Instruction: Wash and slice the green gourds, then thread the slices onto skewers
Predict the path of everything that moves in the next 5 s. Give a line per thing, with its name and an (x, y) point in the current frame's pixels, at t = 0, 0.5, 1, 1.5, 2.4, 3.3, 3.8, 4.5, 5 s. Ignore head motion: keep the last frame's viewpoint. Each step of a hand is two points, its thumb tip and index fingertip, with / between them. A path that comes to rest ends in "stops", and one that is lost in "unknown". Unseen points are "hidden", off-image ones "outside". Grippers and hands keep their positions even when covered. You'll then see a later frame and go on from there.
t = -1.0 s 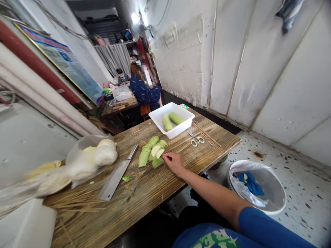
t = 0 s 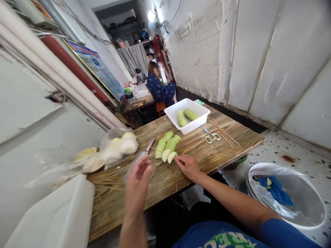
bamboo skewer: (176, 159) (171, 168) (172, 169) (173, 170) hidden (186, 161) (178, 169) (178, 173) (178, 172)
half-moon gourd slice: (172, 157) (167, 166) (167, 168) (168, 170) (167, 175) (151, 172) (159, 158) stops
half-moon gourd slice: (165, 155) (159, 163) (160, 166) (161, 171) (142, 172) stops
right hand: (176, 160)/(172, 160) (172, 168)/(167, 169) (172, 169)/(168, 172) (174, 170)/(173, 173) (174, 171)/(171, 175) (193, 162)/(194, 166) (189, 175)/(185, 175) (189, 180)/(183, 178) (190, 180)/(184, 179)

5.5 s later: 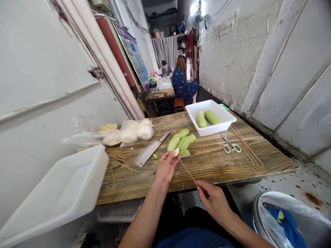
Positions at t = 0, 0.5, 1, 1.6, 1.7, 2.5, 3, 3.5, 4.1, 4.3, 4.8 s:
half-moon gourd slice: (177, 152) (180, 155) (193, 168) (189, 172) (188, 175) (188, 177) (190, 177) (190, 167) (188, 169) (186, 176) (188, 178)
half-moon gourd slice: (157, 162) (157, 162) (157, 162) (163, 162) (168, 159) (172, 151) (176, 152) (187, 156) (184, 158) (177, 156) (174, 154)
left hand: (174, 152)/(173, 153) (179, 155)/(178, 155) (186, 164)/(186, 162) (165, 161)/(165, 159) (168, 159)/(167, 156) (171, 152)/(171, 152) (174, 153)/(174, 153) (185, 158)/(185, 156) (180, 158)/(183, 156) (175, 157)/(177, 156) (173, 155)/(174, 154)
right hand: (199, 188)/(192, 182) (198, 186)/(191, 180) (195, 174)/(193, 177) (193, 180)/(192, 184) (192, 183)/(190, 187) (193, 184)/(190, 187) (195, 184)/(191, 188) (195, 174)/(191, 175) (192, 179)/(187, 178) (191, 183)/(187, 184) (194, 187)/(188, 187)

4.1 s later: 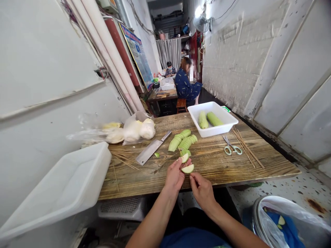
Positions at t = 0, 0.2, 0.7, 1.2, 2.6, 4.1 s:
bamboo skewer: (190, 174) (187, 178) (187, 176) (189, 177) (203, 165) (191, 176)
half-moon gourd slice: (188, 169) (186, 175) (188, 178) (191, 179) (202, 162) (190, 173)
half-moon gourd slice: (185, 158) (179, 155) (176, 153) (176, 154) (200, 155) (186, 167)
half-moon gourd slice: hidden hidden hidden hidden (183, 154) (177, 149)
left hand: (181, 157)/(183, 156) (176, 156)/(178, 155) (174, 155)/(175, 153) (174, 155)/(175, 154) (187, 158)/(183, 151) (176, 151)/(176, 149)
right hand: (192, 178)/(188, 178) (191, 183)/(187, 184) (193, 187)/(188, 186) (195, 188)/(191, 188) (205, 168)/(201, 167) (196, 181)/(191, 180)

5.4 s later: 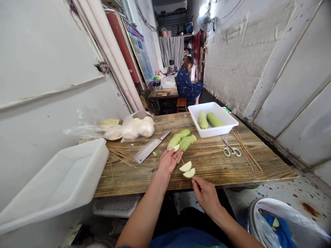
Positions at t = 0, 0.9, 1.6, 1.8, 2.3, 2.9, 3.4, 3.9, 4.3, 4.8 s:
bamboo skewer: (190, 176) (192, 177) (194, 172) (192, 173) (192, 176) (199, 159) (194, 158) (205, 156) (202, 155) (195, 157)
half-moon gourd slice: (189, 174) (191, 174) (193, 167) (191, 168) (191, 171) (198, 153) (193, 152) (205, 150) (202, 149) (194, 152)
half-moon gourd slice: (186, 167) (188, 167) (190, 160) (187, 162) (188, 164) (197, 147) (191, 147) (205, 144) (202, 144) (192, 146)
half-moon gourd slice: (175, 148) (178, 150) (185, 151) (183, 153) (185, 155) (195, 141) (187, 142) (204, 138) (202, 138) (191, 140)
half-moon gourd slice: hidden hidden hidden hidden hidden hidden hidden (183, 156) (178, 155) (172, 151)
half-moon gourd slice: hidden hidden hidden hidden hidden hidden hidden hidden (181, 153) (174, 149)
left hand: (175, 149)/(173, 148) (180, 150)/(176, 149) (183, 151)/(182, 150) (181, 149)/(182, 149) (186, 150)/(185, 152) (191, 151)/(193, 148) (185, 148)/(187, 147) (183, 158)/(183, 152) (181, 156)/(178, 153) (174, 151)/(170, 145)
right hand: (195, 181)/(189, 180) (197, 181)/(192, 186) (197, 174)/(192, 174) (196, 176)/(191, 174) (195, 178)/(190, 179) (199, 162)/(196, 160) (196, 162)/(193, 162) (206, 159)/(200, 159) (203, 160)/(198, 158) (197, 161)/(193, 161)

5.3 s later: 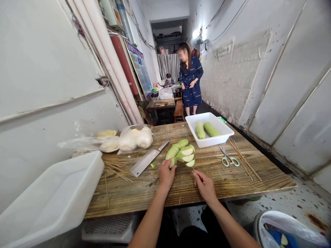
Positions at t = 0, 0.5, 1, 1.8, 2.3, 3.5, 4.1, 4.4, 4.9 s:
bamboo skewer: (192, 169) (193, 170) (192, 170) (190, 173) (188, 180) (188, 178) (189, 177) (200, 172) (237, 158)
half-moon gourd slice: (190, 163) (190, 164) (189, 165) (187, 168) (184, 174) (186, 172) (186, 172) (199, 167) (239, 153)
half-moon gourd slice: (188, 158) (188, 159) (187, 159) (185, 162) (181, 168) (182, 167) (183, 166) (199, 160) (238, 146)
half-moon gourd slice: (187, 152) (187, 153) (186, 154) (183, 156) (178, 162) (180, 161) (181, 160) (199, 153) (238, 140)
half-moon gourd slice: (172, 163) (172, 164) (175, 163) (168, 155) (171, 156) (170, 156) (174, 157) (169, 159) (169, 167)
left hand: (176, 166)/(174, 159) (176, 169)/(174, 166) (175, 168)/(175, 161) (170, 156)/(166, 154) (169, 156)/(168, 155) (174, 159)/(171, 157) (177, 160)/(175, 158) (171, 161)/(167, 160) (169, 170)/(166, 165)
right hand: (194, 174)/(191, 173) (195, 174)/(191, 173) (194, 175)/(191, 174) (193, 179)/(189, 177) (191, 185)/(186, 184) (192, 183)/(187, 181) (193, 182)/(188, 181) (201, 179)/(198, 175) (239, 163)/(235, 160)

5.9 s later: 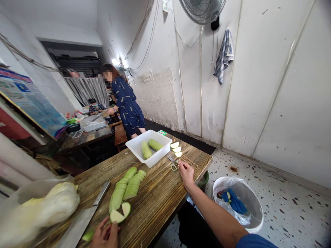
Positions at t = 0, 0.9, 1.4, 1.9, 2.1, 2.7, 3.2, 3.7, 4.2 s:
bamboo skewer: (179, 159) (172, 177) (176, 179) stops
half-moon gourd slice: (178, 154) (167, 176) stops
half-moon gourd slice: (177, 149) (162, 175) stops
half-moon gourd slice: (175, 145) (157, 174) stops
half-moon gourd slice: (117, 216) (119, 215) (119, 215) (118, 215) (118, 216) (108, 218) (120, 212) (123, 208) (125, 209)
bamboo skewer: hidden hidden hidden hidden (182, 157) (179, 154) (137, 227) (139, 222) (143, 220)
left hand: (115, 220)/(110, 216) (116, 220)/(112, 214) (116, 219)/(112, 214) (116, 219)/(111, 214) (116, 219)/(111, 215) (103, 223)/(103, 217) (116, 214)/(118, 209) (120, 211)/(120, 206) (119, 211)/(121, 206)
right hand: (180, 162)/(177, 163) (173, 179)/(174, 183) (180, 158)/(183, 158) unknown

